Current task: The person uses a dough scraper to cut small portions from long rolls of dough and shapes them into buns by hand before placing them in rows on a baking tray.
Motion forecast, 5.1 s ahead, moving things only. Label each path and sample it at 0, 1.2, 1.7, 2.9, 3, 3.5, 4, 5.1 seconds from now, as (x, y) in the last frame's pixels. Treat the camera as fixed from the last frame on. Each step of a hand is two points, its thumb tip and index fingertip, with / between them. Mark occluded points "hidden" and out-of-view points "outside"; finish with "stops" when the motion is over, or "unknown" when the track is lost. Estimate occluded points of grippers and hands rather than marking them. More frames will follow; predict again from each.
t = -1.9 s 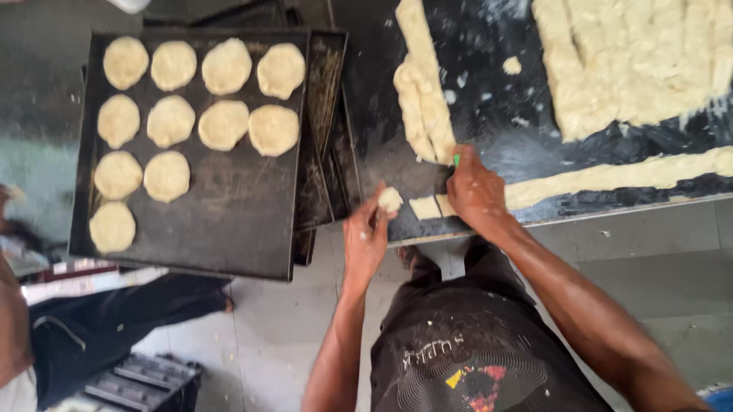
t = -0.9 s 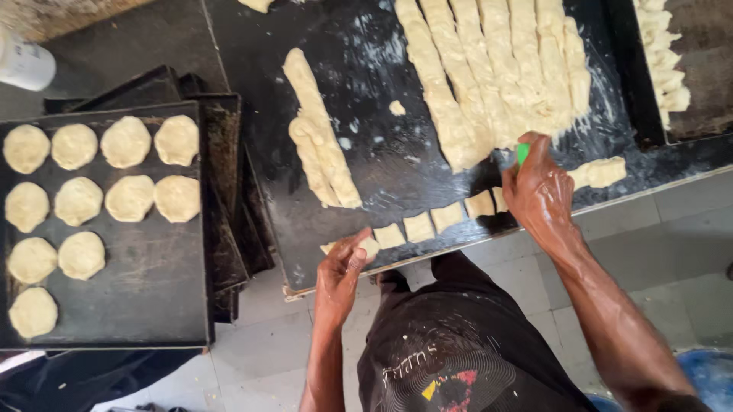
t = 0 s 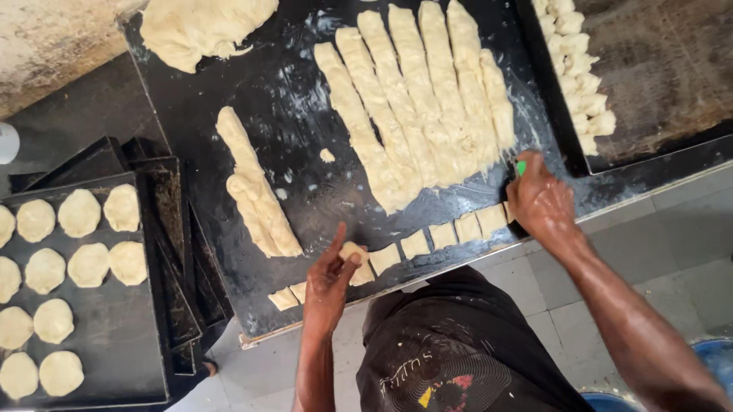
green-handled dough scraper: (520, 169) (461, 93) stops
small dough piece: (352, 253) (397, 249) (342, 274) (588, 163) (585, 159) (587, 152) stops
small dough piece: hidden (471, 227) (471, 227) (471, 227) (471, 227) (461, 227) (296, 193) (347, 250)
left hand: (359, 260)/(346, 233) (392, 258)/(395, 229) (338, 281)/(348, 261) (514, 179)/(524, 151) (483, 175)/(489, 158) (460, 241)/(473, 223) (301, 199)/(291, 181) (339, 249)/(352, 231)
right hand: (525, 175)/(543, 147) (407, 251)/(407, 237) (354, 280)/(346, 267) (595, 162)/(592, 159) (590, 155)/(589, 153) (501, 230)/(495, 215) (341, 225)/(339, 218) (367, 262)/(341, 252)

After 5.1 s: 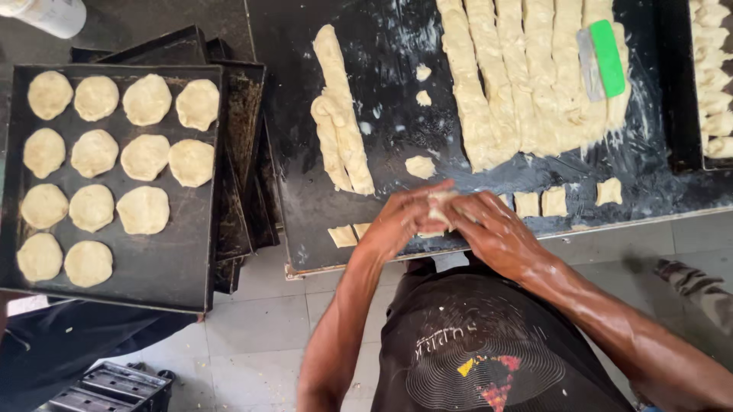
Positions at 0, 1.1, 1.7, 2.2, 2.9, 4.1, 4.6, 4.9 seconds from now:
small dough piece: (440, 207) (686, 122) outside stops
small dough piece: (526, 204) (526, 204) (526, 204) (512, 206) (524, 215) (557, 190) (654, 92) outside
left hand: (439, 203)/(451, 188) (617, 159)/(631, 144) (542, 119)/(537, 114) (541, 211)/(546, 192) (529, 213)/(525, 194) (565, 187)/(563, 170) (652, 108)/(679, 81) (610, 59)/(619, 50)
right hand: (467, 221)/(446, 205) (655, 157)/(651, 137) outside (664, 56)/(672, 39) (562, 223)/(559, 199) (623, 189)/(601, 151) (689, 79)/(681, 65) outside

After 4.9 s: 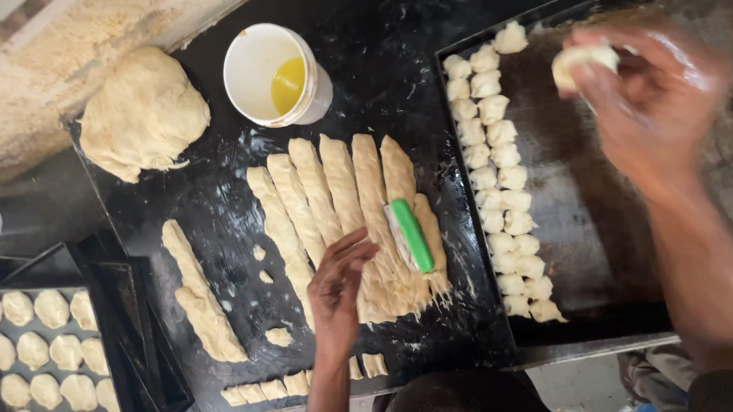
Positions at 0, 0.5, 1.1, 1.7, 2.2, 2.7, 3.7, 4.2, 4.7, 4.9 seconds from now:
small dough piece: (374, 365) (374, 365) (283, 331) (334, 364) (334, 393) (386, 357) hidden hidden hidden hidden
small dough piece: (304, 364) (304, 364) (304, 364) (304, 364) (304, 364) (304, 364) (304, 364) (278, 330) (323, 377) (330, 383)
left hand: (360, 260)/(371, 247) (296, 352)/(295, 337) (288, 345)/(287, 323) (327, 375)/(330, 353) (329, 398)/(340, 370) (389, 366)/(396, 338) (285, 385)/(283, 365) (257, 369)/(256, 346) outside/(293, 376) (315, 409)/(327, 383)
right hand: (572, 73)/(567, 51) (452, 200)/(457, 156) (335, 350)/(332, 338) (365, 393)/(361, 374) outside (401, 388)/(386, 366) (483, 126)/(492, 83) (297, 346)/(290, 337) (313, 409)/(307, 388) outside/(306, 408)

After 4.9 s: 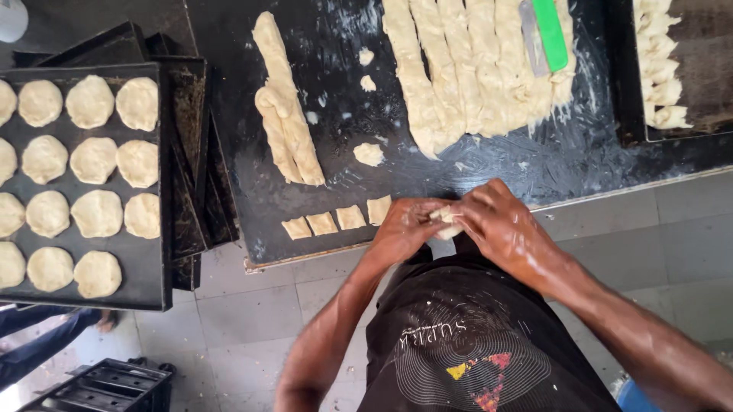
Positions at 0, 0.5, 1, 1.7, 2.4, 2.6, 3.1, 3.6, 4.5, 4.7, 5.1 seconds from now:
small dough piece: (446, 221) (465, 206) (509, 176) outside hidden hidden hidden hidden hidden hidden hidden
small dough piece: (379, 209) (379, 209) (379, 209) (379, 209) (370, 203) (387, 188) (422, 213) (438, 217) (565, 125) (614, 41) hidden
left hand: (451, 222)/(458, 204) (464, 216)/(463, 190) (509, 181)/(506, 163) (515, 54)/(530, 37) (362, 204)/(364, 189) (390, 200)/(381, 180) (423, 221)/(420, 192) (436, 226)/(439, 202) (553, 134)/(559, 113) (581, 90)/(602, 63) (366, 183)/(367, 168)
right hand: (465, 224)/(455, 206) (481, 209)/(472, 186) (530, 175)/(515, 140) outside (478, 119)/(478, 98) (476, 143)/(472, 135) (429, 215)/(431, 206) (451, 226)/(443, 200) (579, 134)/(579, 109) (637, 41)/(634, 39) outside

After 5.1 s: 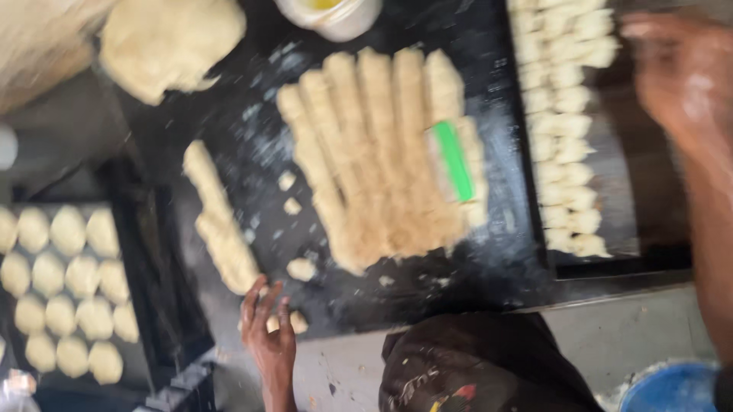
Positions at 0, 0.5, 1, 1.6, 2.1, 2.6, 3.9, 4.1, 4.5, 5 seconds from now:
small dough piece: (297, 323) (253, 299) (310, 303) (335, 331) (368, 329) (451, 269) hidden hidden hidden hidden
small dough piece: (263, 325) (263, 325) (263, 325) (263, 325) (263, 325) (263, 325) (242, 314) (264, 309) (313, 303) (321, 314)
small dough scrap: (300, 269) (285, 264) (335, 319) hidden hidden hidden hidden hidden hidden hidden
left hand: (288, 298)/(288, 285) (248, 309)/(251, 297) (309, 313)/(309, 295) (333, 331)/(346, 307) (371, 316)/(372, 296) (437, 275)/(454, 257) (228, 314)/(237, 309) (265, 318)/(264, 293) (318, 307)/(320, 287) (327, 320)/(338, 296)
right hand: (604, 52)/(600, 48) (297, 271)/(292, 262) (335, 325)/(326, 314) (353, 354)/(333, 341) (379, 367)/(372, 357) (466, 300)/(453, 280) (391, 258)/(387, 237) (391, 255)/(387, 240) (359, 280)/(359, 268) (339, 339)/(330, 324)

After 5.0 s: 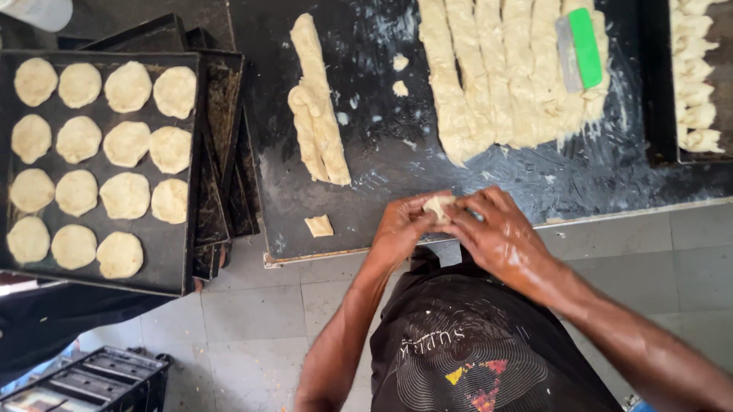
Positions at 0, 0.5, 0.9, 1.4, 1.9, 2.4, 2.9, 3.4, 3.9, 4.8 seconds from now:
small dough piece: (439, 207) (481, 204) (537, 189) (655, 80) hidden hidden hidden hidden hidden hidden
small dough piece: (318, 225) (318, 225) (318, 225) (318, 225) (322, 222) (313, 229) (404, 191) (472, 192) (547, 180) hidden
left hand: (437, 220)/(448, 198) (480, 219)/(480, 191) (528, 195)/(522, 180) (601, 131)/(605, 104) (314, 216)/(299, 203) (320, 230)/(306, 229) (408, 201)/(409, 189) (468, 204)/(483, 183) (536, 190)/(539, 165) (412, 154)/(411, 147)
right hand: (460, 233)/(452, 215) (492, 213)/(485, 201) (556, 195)/(549, 161) (667, 81)/(669, 74) (669, 46)/(657, 44) (551, 111)/(545, 102) (482, 137)/(476, 131) (491, 217)/(480, 196) (554, 189)/(549, 171) (722, 29)/(711, 26)

